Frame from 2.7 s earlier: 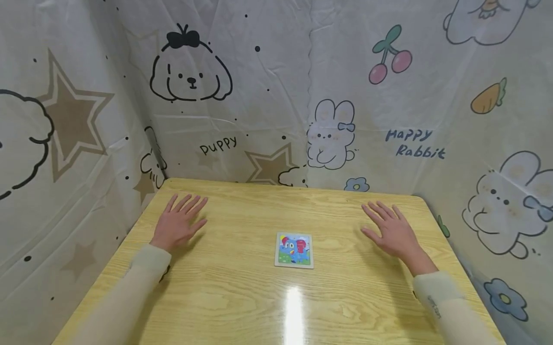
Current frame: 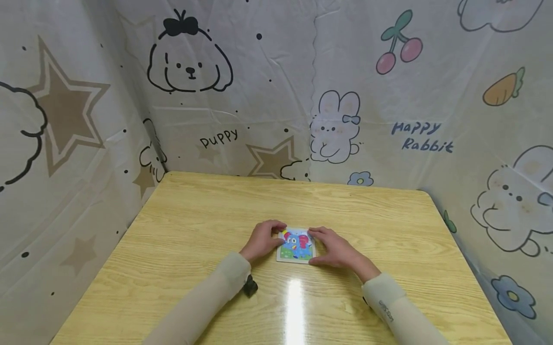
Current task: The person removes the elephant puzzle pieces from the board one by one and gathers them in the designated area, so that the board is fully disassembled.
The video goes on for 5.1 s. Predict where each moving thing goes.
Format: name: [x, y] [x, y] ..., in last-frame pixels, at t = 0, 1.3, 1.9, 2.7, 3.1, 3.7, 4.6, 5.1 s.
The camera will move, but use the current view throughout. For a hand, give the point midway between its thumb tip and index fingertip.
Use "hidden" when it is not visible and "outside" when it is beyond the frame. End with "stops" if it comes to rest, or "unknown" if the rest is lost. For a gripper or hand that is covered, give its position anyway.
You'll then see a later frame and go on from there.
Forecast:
yellow and red puzzle piece: [287, 235] [286, 234] [286, 234] [282, 228] [271, 217] [259, 209] [258, 213] [259, 214]
left hand: [285, 231] [286, 230] [286, 230] [280, 224] [269, 213] [257, 206] stops

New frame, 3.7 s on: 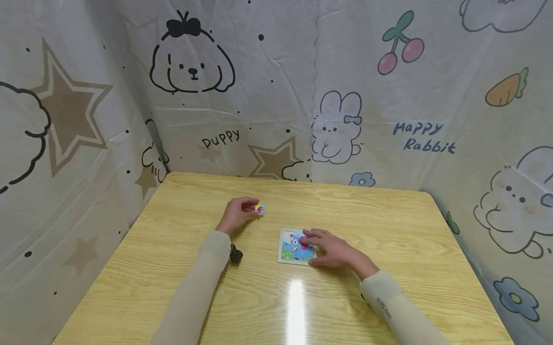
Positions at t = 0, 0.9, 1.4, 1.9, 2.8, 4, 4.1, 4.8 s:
left hand: [259, 206] [259, 210] [259, 210] [279, 229] [287, 240] stops

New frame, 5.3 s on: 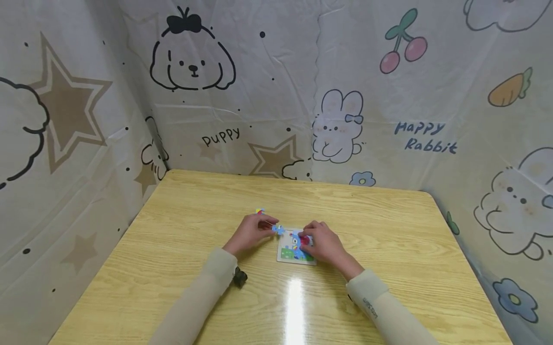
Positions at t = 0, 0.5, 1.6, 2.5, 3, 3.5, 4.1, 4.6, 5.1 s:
blue puzzle piece: [278, 230] [258, 217] [245, 210] stops
left hand: [277, 226] [256, 214] [244, 206] [243, 207] [245, 207] [269, 223] [286, 246] stops

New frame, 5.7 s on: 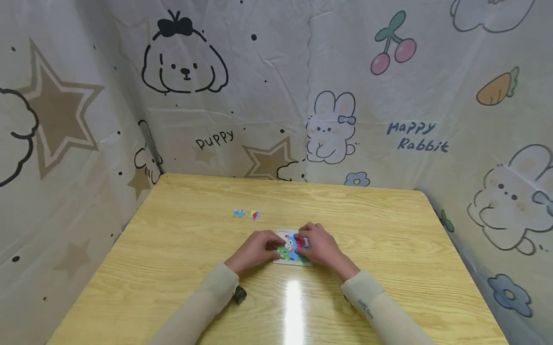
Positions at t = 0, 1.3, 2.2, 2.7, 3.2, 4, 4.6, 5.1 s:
green puzzle piece: [283, 251] [233, 218] [224, 212] stops
left hand: [283, 249] [235, 216] [226, 209] [225, 209] [224, 210] [225, 208] [263, 214] [283, 231]

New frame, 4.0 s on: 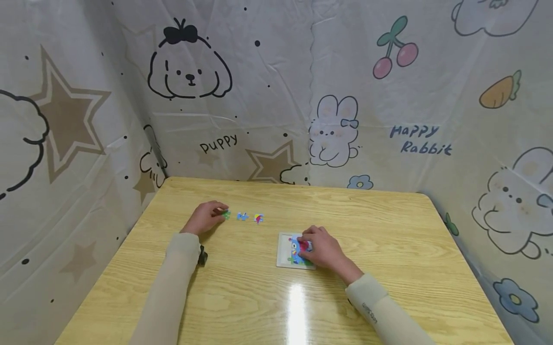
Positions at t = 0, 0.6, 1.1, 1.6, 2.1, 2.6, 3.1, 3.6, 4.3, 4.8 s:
left hand: [228, 211] [266, 217] [286, 234] [289, 238] [292, 238] [293, 237] [292, 235] [291, 237] stops

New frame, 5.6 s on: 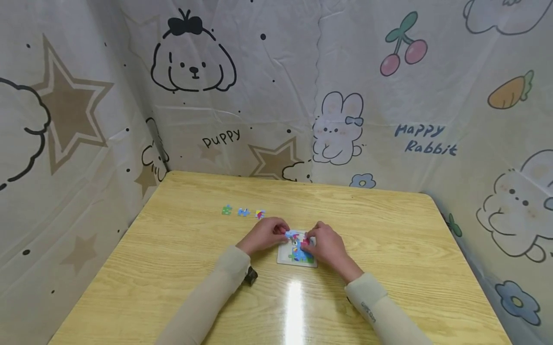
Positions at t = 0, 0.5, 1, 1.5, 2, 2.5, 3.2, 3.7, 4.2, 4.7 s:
light blue and pink puzzle piece: [292, 234] [279, 232] [264, 229] [259, 229] stops
left hand: [288, 234] [275, 231] [261, 228] [256, 227] [256, 228] [256, 228] [258, 225] [284, 237] [295, 243] [297, 243]

